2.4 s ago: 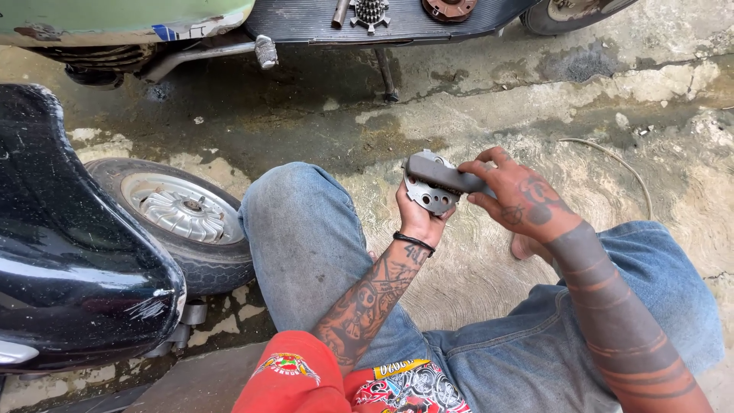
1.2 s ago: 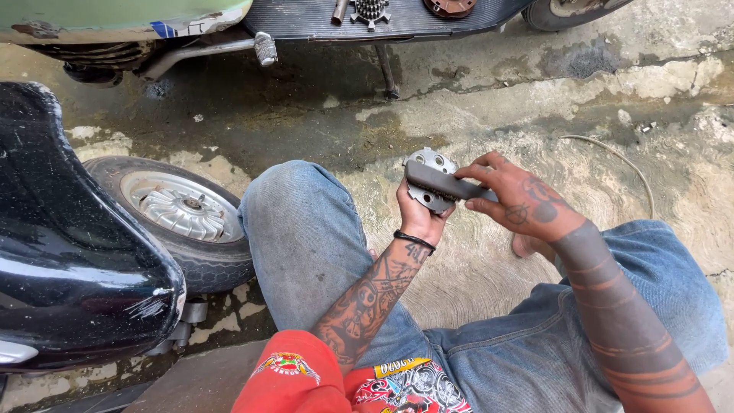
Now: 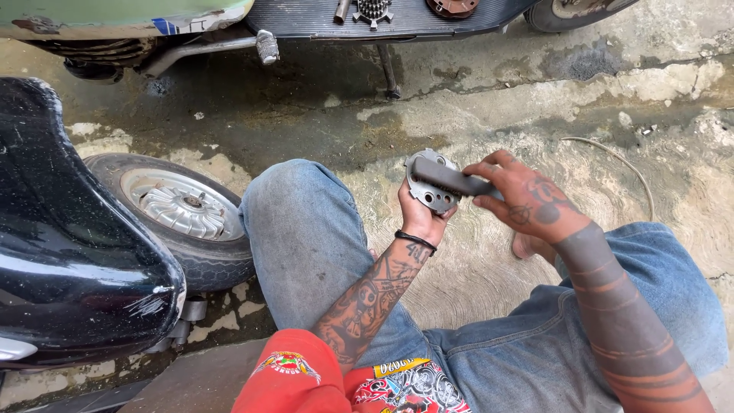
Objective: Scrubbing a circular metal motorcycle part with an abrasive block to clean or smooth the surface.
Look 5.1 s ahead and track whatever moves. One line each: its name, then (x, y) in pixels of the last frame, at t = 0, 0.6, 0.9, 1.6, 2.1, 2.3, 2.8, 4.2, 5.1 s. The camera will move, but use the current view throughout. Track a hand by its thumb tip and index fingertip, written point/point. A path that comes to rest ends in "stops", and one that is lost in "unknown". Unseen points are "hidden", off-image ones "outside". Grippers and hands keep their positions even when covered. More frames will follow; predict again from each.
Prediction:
dark gray abrasive block: (451, 179) (450, 180) (443, 186) (438, 192) (457, 173) (443, 194) (448, 179) (439, 193) (451, 164)
right hand: (474, 201)/(465, 175) (474, 201)/(464, 175) (467, 207)/(455, 181) (461, 209)/(448, 182) (486, 192)/(472, 165) (463, 210)/(448, 184) (472, 197)/(458, 171) (458, 204)/(440, 182) (478, 181)/(463, 154)

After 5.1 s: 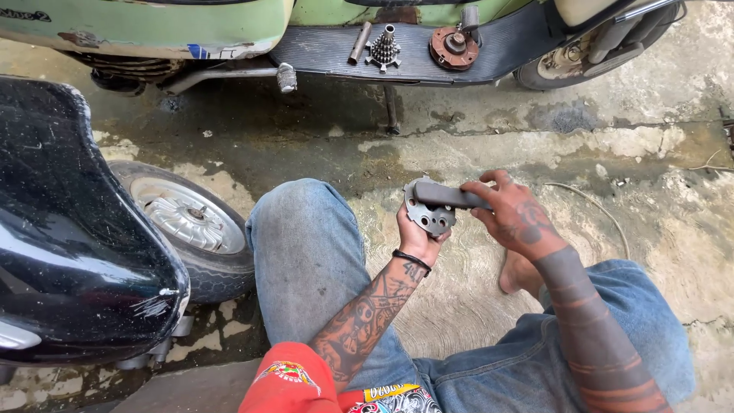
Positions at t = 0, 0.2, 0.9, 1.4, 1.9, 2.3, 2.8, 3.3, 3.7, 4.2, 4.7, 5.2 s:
dark gray abrasive block: (451, 196) (431, 221) (434, 213) (433, 211) (440, 200) (441, 206) (430, 220) (442, 207) (446, 205) (437, 214) (430, 219) (443, 203)
right hand: (475, 214)/(463, 188) (454, 231)/(434, 206) (456, 227)/(439, 206) (449, 224)/(437, 203) (463, 215)/(451, 192) (465, 220)/(452, 198) (453, 234)/(438, 211) (467, 221)/(453, 198) (471, 220)/(458, 196) (459, 228)/(446, 206) (454, 234)/(437, 211) (468, 221)/(457, 194)

